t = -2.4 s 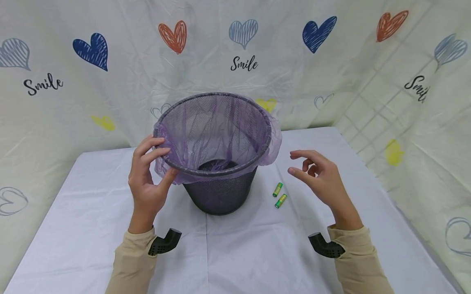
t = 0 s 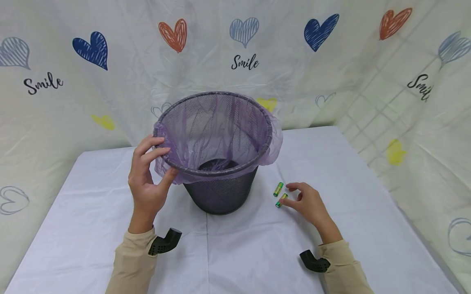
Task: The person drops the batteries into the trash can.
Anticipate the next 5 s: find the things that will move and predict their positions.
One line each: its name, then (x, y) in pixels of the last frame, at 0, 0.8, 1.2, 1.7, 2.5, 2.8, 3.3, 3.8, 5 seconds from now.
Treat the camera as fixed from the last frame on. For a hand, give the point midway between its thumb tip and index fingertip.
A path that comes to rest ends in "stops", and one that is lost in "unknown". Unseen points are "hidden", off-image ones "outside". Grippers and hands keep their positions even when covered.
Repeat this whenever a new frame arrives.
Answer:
green and yellow battery: (281, 200) (281, 200) (282, 199) (282, 198) (281, 197) (280, 194) (280, 189) (282, 183) (283, 172)
right hand: (290, 194) (287, 200) (286, 201) (286, 199) (287, 198) (286, 194) (287, 190) (288, 185) (289, 175)

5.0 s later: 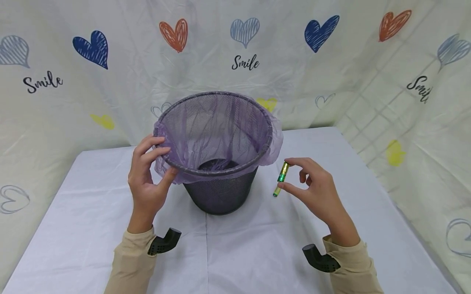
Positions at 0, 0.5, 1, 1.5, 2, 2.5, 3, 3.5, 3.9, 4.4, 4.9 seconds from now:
green and yellow battery: (283, 172) (281, 167) (282, 163) (281, 160) (279, 155) (277, 149) (273, 144) (267, 139) (265, 138) hidden hidden
right hand: (289, 175) (288, 170) (288, 166) (288, 162) (285, 158) (284, 152) (279, 146) (274, 141) (271, 140) (272, 142) (276, 143)

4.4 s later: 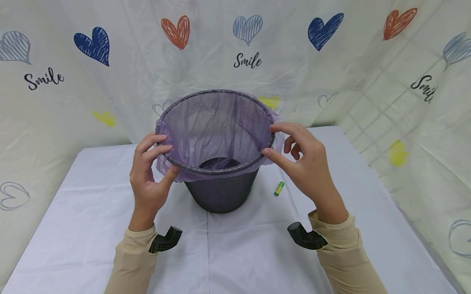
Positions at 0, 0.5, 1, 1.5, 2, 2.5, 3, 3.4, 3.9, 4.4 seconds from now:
right hand: (275, 141) (279, 142) (282, 145) (286, 148) (289, 152) (292, 156) (294, 159) (295, 163) (297, 167) (296, 169)

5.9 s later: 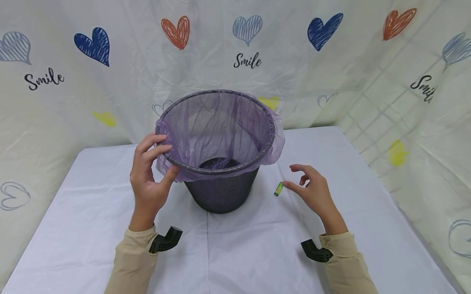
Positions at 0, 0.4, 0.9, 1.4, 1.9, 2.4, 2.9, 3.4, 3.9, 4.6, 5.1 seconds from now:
right hand: (294, 176) (294, 177) (292, 180) (288, 183) (287, 186) (285, 188) (285, 188) (284, 187) (286, 184) (287, 182) (287, 181)

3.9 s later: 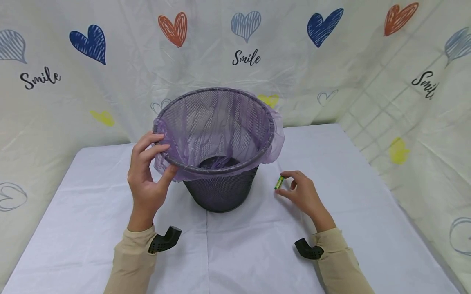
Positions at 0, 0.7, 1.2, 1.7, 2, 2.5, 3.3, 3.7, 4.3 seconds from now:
green and yellow battery: (280, 182) (280, 180) (281, 179) (282, 177) (282, 176) (283, 174) (284, 169) (286, 166) (287, 164)
right hand: (286, 183) (287, 180) (287, 179) (288, 178) (288, 177) (289, 175) (291, 171) (292, 169) (293, 166)

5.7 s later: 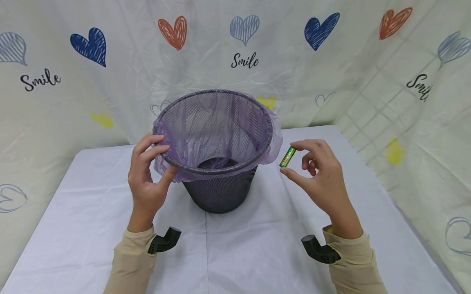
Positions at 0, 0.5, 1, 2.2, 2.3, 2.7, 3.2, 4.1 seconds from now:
green and yellow battery: (288, 157) (286, 153) (280, 149) (273, 138) (272, 137) (265, 135) (258, 133) hidden
right hand: (294, 160) (291, 157) (287, 152) (280, 140) (278, 139) (271, 138) (265, 134) unknown

